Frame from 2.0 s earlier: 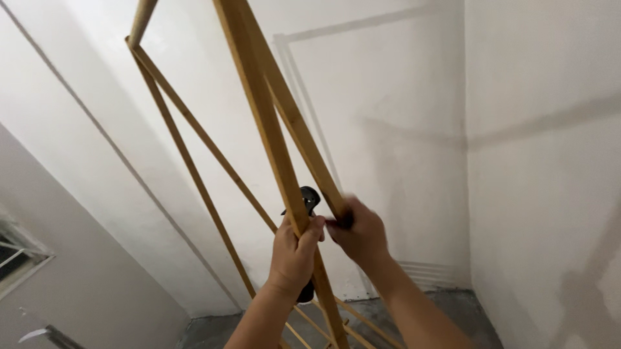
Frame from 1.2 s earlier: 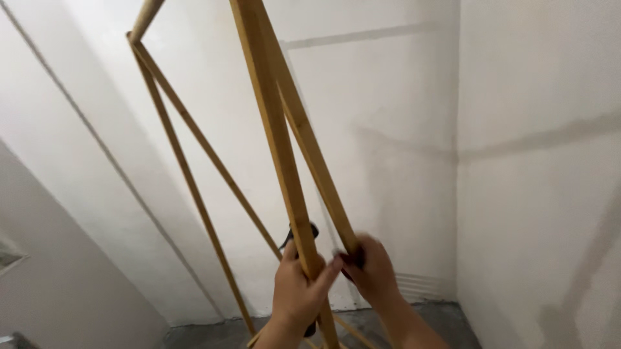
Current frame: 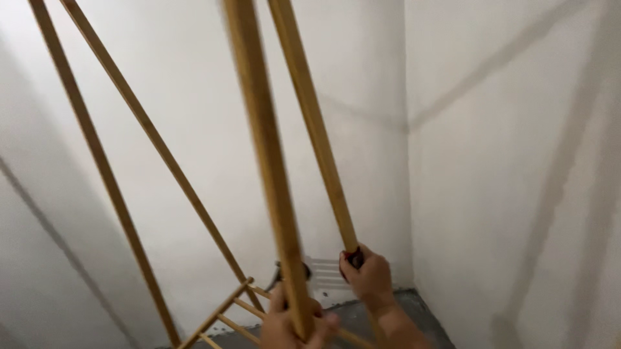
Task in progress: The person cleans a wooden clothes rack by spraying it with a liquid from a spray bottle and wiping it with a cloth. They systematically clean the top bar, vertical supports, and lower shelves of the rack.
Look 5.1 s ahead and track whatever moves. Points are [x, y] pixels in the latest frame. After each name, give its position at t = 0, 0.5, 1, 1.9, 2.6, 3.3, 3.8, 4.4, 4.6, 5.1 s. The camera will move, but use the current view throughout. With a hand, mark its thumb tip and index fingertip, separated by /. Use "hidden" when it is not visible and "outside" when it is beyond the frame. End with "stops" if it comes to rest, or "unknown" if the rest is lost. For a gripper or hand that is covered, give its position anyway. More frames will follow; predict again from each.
dark spray bottle: [291, 305] [274, 312] [279, 302] outside outside outside outside outside outside outside
dark red cloth: [351, 260] [364, 286] [355, 245] [378, 316] outside [366, 294] [376, 330] [378, 328] [369, 314] [363, 297]
left hand: [331, 318]/[316, 317] [315, 283]/[304, 294] [309, 262]/[306, 283] outside outside outside outside outside outside outside
right hand: [343, 255]/[347, 262] [355, 282]/[360, 282] [346, 239]/[354, 240] [375, 306]/[390, 309] outside [362, 296]/[373, 282] [372, 325]/[378, 311] [372, 328]/[380, 312] [366, 319]/[374, 302] [360, 301]/[364, 290]

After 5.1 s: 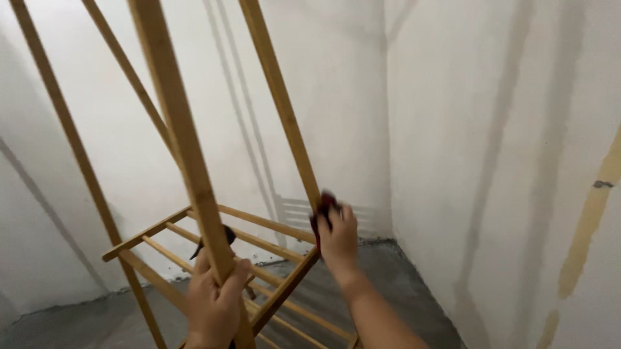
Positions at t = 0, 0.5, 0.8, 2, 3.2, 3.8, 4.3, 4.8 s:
dark spray bottle: [219, 276] [216, 297] [210, 293] [216, 331] outside [193, 347] outside [205, 328]
dark red cloth: [323, 213] [300, 245] [201, 154] [230, 173] outside outside outside [254, 348]
left hand: [244, 262]/[243, 274] [243, 254]/[242, 257] [245, 262]/[244, 264] [226, 339]/[238, 329] [198, 342]/[232, 306] [204, 331]/[225, 309] [245, 334]/[237, 322] [255, 337]/[233, 315]
right hand: [319, 216]/[325, 207] [295, 230]/[300, 221] [179, 146]/[200, 136] [207, 169]/[229, 175] outside outside outside [233, 348]/[244, 333]

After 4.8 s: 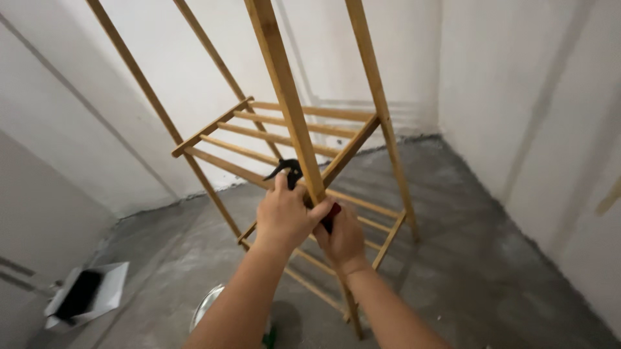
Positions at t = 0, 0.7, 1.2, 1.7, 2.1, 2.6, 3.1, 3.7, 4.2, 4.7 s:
dark red cloth: [329, 217] [326, 237] [329, 280] [338, 291] [328, 228] [328, 180] [325, 166] [362, 136] [348, 157] [347, 162]
left hand: [333, 202]/[308, 191] [331, 207]/[314, 200] [328, 210]/[311, 198] [324, 205]/[310, 195] [328, 200]/[311, 190] [328, 229]/[313, 199] [323, 231]/[303, 210] [319, 230]/[302, 206] [324, 233]/[302, 200] [325, 232]/[294, 191]
right hand: [311, 217]/[318, 207] [314, 241]/[325, 230] [320, 277]/[332, 271] [327, 283]/[333, 278] [322, 222]/[325, 211] [315, 184]/[334, 170] [332, 140]/[352, 145] [348, 129]/[349, 143] [346, 135]/[350, 147] [334, 158]/[339, 165]

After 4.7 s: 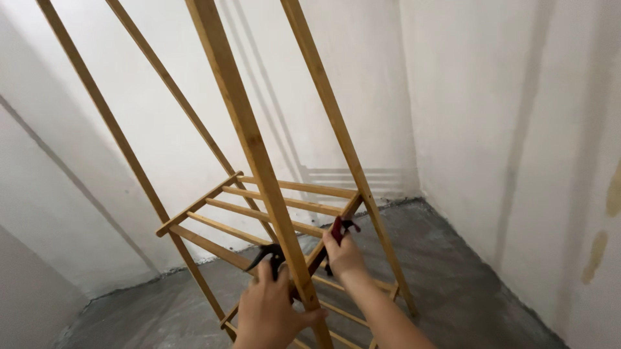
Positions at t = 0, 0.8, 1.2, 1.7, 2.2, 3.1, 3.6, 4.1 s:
dark spray bottle: [274, 279] [275, 261] [268, 254] [267, 274] [348, 221] [425, 290] [421, 323] outside
dark red cloth: [340, 233] [350, 252] [362, 243] [373, 248] [378, 211] [462, 278] [462, 298] [456, 311]
left hand: [319, 318]/[286, 272] [296, 251]/[292, 233] [278, 230]/[274, 221] [279, 239]/[264, 229] [349, 179]/[308, 154] [418, 269]/[403, 249] [417, 303]/[401, 288] [406, 342]/[390, 325]
right hand: [326, 231]/[332, 235] [340, 245]/[344, 255] [371, 226]/[360, 228] [374, 230]/[361, 234] [384, 198]/[379, 189] [468, 263]/[463, 260] [466, 281]/[465, 279] [459, 294]/[456, 291]

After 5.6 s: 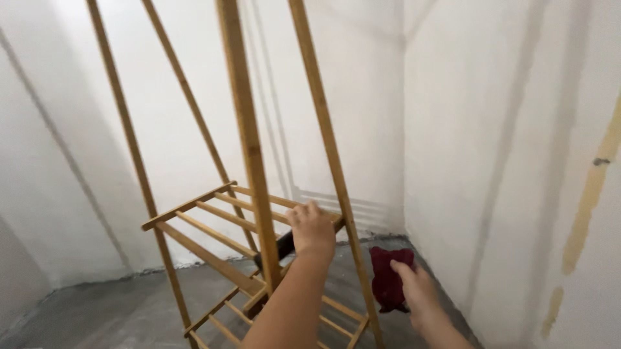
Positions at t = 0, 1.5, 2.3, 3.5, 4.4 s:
dark red cloth: [390, 278] [346, 226] [339, 234] [357, 289] [356, 274]
left hand: [323, 226]/[315, 211] [349, 216]/[327, 219] [341, 213]/[315, 209] [336, 218]/[308, 216] [346, 219]/[318, 222]
right hand: [396, 260]/[395, 262] [340, 234]/[346, 226] [332, 239]/[341, 234] [348, 294]/[348, 287] [353, 279]/[353, 266]

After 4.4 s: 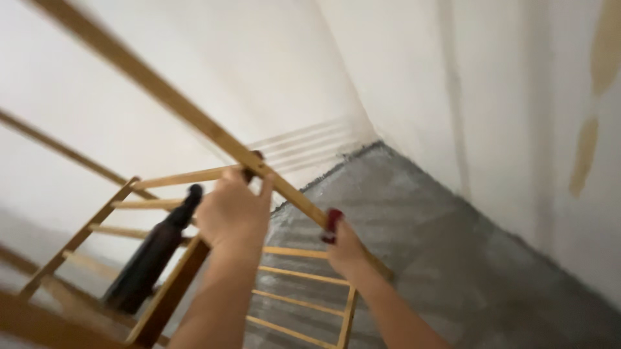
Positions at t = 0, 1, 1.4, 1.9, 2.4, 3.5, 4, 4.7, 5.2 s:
dark red cloth: [332, 226] outside outside outside [150, 331] outside outside outside outside
left hand: [272, 176]/[239, 197] outside outside/[7, 298] outside outside outside outside outside outside

